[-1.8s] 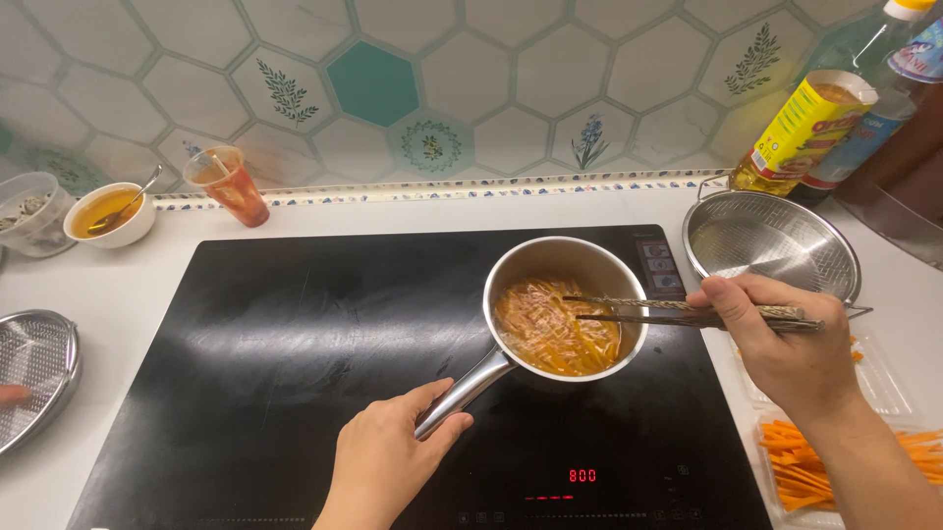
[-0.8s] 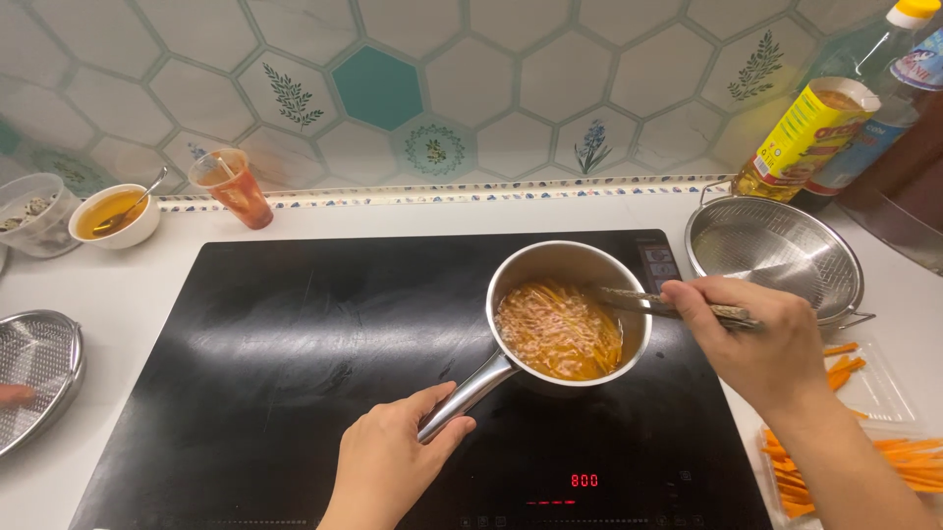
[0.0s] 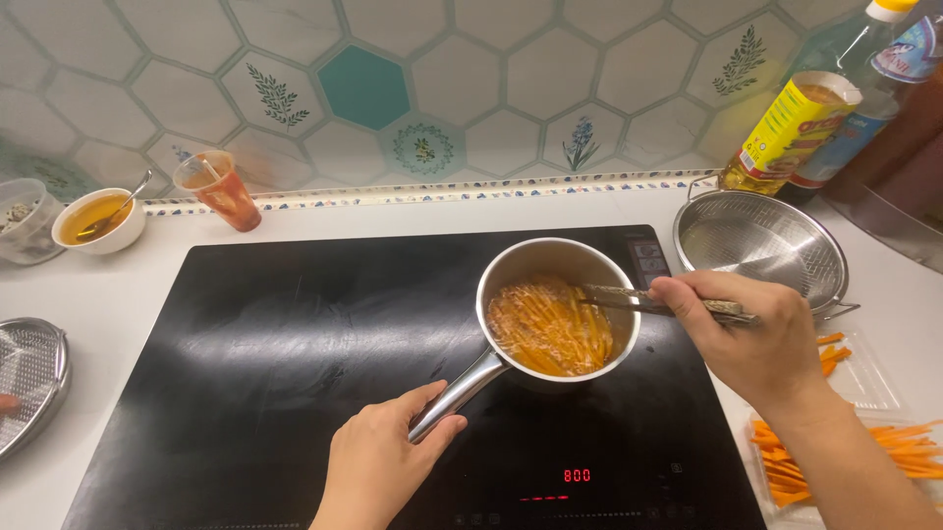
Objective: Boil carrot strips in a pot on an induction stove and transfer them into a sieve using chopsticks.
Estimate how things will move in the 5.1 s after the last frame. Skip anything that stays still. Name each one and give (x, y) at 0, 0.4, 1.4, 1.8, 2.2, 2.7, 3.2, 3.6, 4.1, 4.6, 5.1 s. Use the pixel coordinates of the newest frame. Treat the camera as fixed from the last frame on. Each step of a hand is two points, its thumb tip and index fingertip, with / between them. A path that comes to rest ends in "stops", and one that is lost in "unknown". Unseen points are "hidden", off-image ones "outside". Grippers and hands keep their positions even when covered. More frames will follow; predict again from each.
pair of patterned chopsticks: (666, 303) (654, 315) (658, 330) (640, 355) (656, 316) (663, 311) (682, 304) (700, 311) (684, 335) (700, 327) (668, 323)
right hand: (665, 288)/(667, 286) (659, 297)/(656, 295) (664, 306)/(657, 306) (648, 329)/(638, 336) (667, 298)/(660, 299) (672, 294)/(665, 291) (695, 277)/(683, 285) (720, 266)/(705, 295) (680, 296)/(681, 318) (708, 281)/(700, 301) (671, 301)/(665, 305)

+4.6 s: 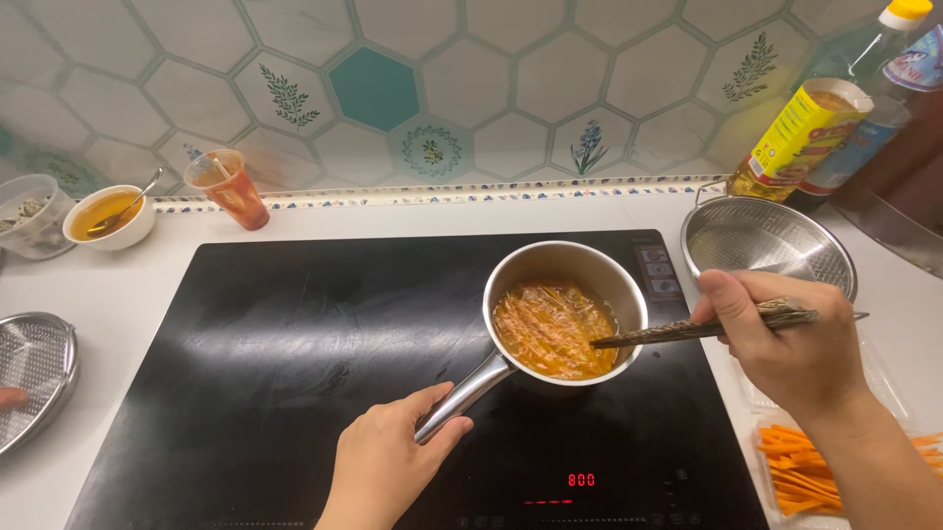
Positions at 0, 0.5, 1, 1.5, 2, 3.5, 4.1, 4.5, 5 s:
pair of patterned chopsticks: (703, 327) (670, 323) (669, 328) (658, 325) (674, 322) (668, 321) (668, 342) (642, 342) (647, 337)
right hand: (711, 281)/(702, 301) (673, 301)/(668, 305) (671, 316)/(670, 311) (665, 318)/(656, 314) (687, 306)/(675, 304) (682, 307)/(670, 299) (663, 311)/(667, 323) (642, 337)/(638, 322) (643, 336)/(642, 325)

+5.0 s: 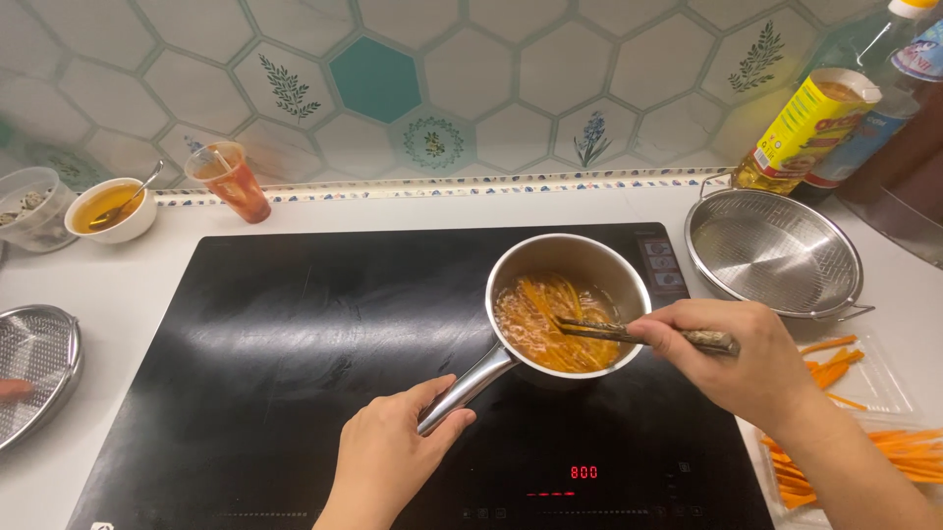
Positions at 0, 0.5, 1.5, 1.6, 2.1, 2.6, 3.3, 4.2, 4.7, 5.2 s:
pair of patterned chopsticks: (647, 334) (668, 326) (665, 313) (677, 305) (653, 335) (668, 323) (696, 309) (678, 304) (667, 306) (648, 331)
right hand: (643, 333)/(642, 322) (673, 321)/(667, 313) (678, 302)/(666, 298) (687, 295)/(680, 291) (668, 322)/(655, 319) (673, 316)/(670, 310) (708, 294)/(698, 291) (687, 294)/(683, 288) (672, 299)/(667, 293) (651, 324)/(650, 315)

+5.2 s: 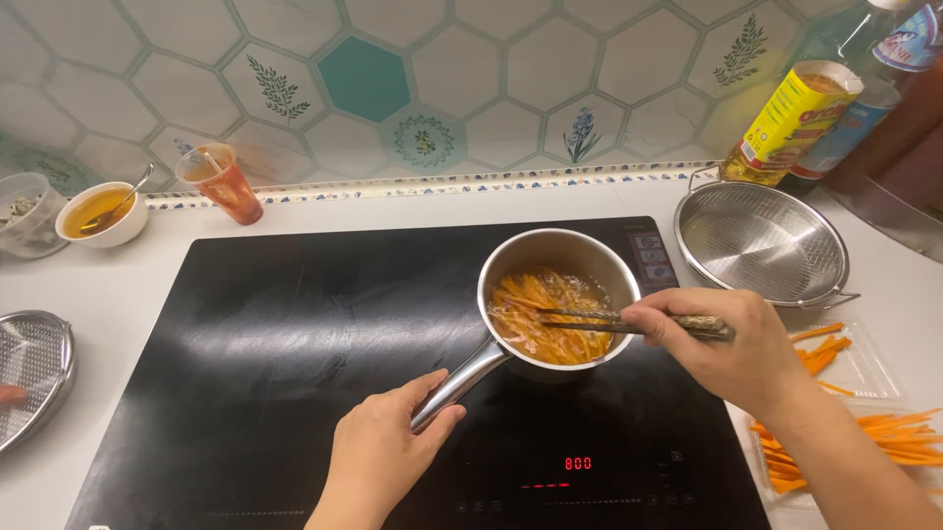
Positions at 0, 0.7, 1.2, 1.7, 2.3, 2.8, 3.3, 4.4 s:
pair of patterned chopsticks: (637, 322) (666, 306) (667, 312) (667, 307) (631, 329) (639, 307) (622, 315) (625, 298)
left hand: (457, 411)/(442, 370) (479, 407)/(466, 375) (584, 505)/(553, 485) (554, 455)/(517, 455) (453, 406)/(438, 379) (449, 406)/(435, 381) stops
right hand: (639, 316)/(638, 307) (676, 290)/(667, 288) (675, 297)/(668, 297) (676, 296)/(668, 293) (640, 321)/(631, 316) (645, 304)/(640, 297) (634, 308)/(622, 307) (638, 289)/(625, 287)

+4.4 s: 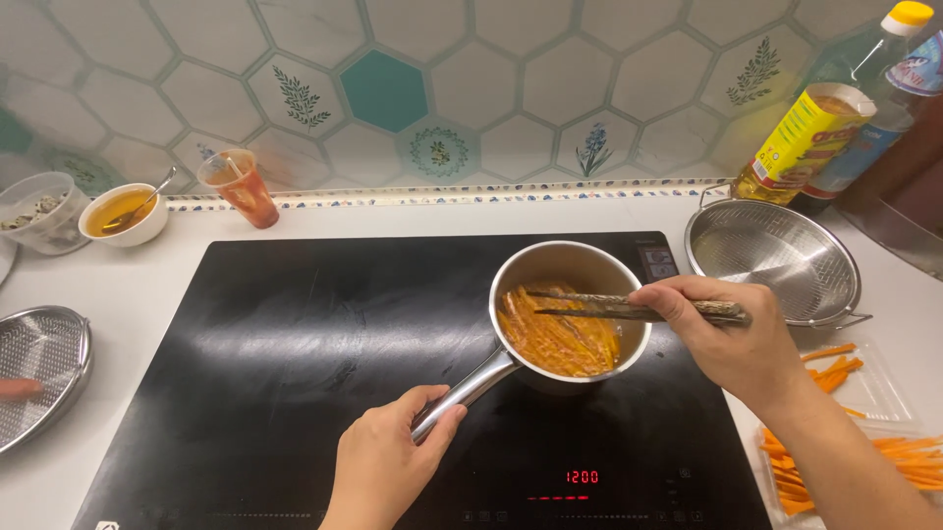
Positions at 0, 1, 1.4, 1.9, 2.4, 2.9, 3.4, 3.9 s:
pair of patterned chopsticks: (639, 306) (700, 293) (668, 313) (642, 329) (672, 306) (633, 345) (666, 317) (643, 337)
right hand: (652, 297)/(640, 295) (732, 260)/(719, 270) (694, 275)/(678, 286) (666, 299)/(650, 317) (740, 251)/(696, 292) (649, 330)/(636, 346) (678, 303)/(665, 310) (656, 325)/(644, 323)

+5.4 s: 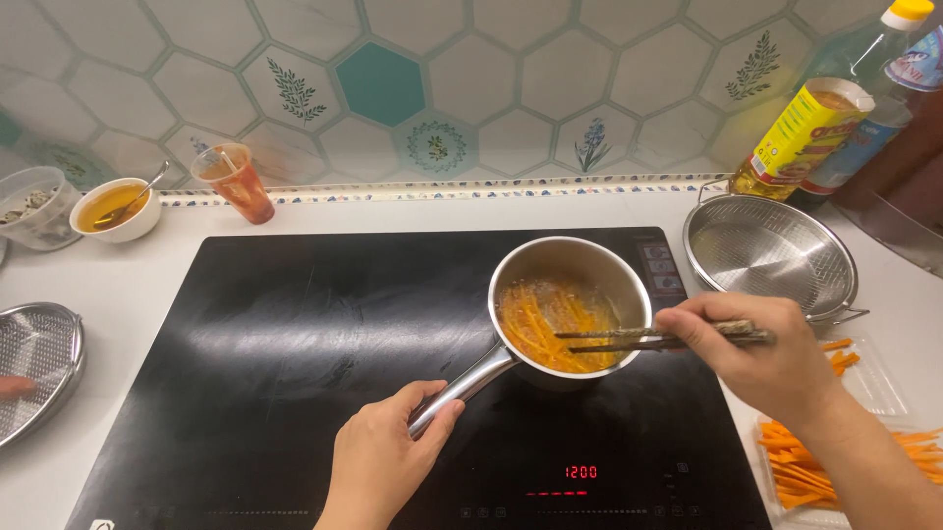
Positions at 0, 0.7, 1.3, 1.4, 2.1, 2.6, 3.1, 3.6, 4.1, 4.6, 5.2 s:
pair of patterned chopsticks: (666, 339) (665, 314) (652, 337) (669, 320) (667, 295) (633, 343) (652, 335) (665, 300) (633, 324) (658, 315) (636, 337)
right hand: (674, 323)/(671, 316) (667, 314)/(666, 304) (662, 326)/(658, 317) (681, 310)/(678, 302) (670, 273)/(670, 281) (639, 328)/(633, 329) (646, 311)/(646, 319) (664, 285)/(668, 281) (646, 308)/(637, 307) (660, 306)/(660, 298) (642, 326)/(638, 317)

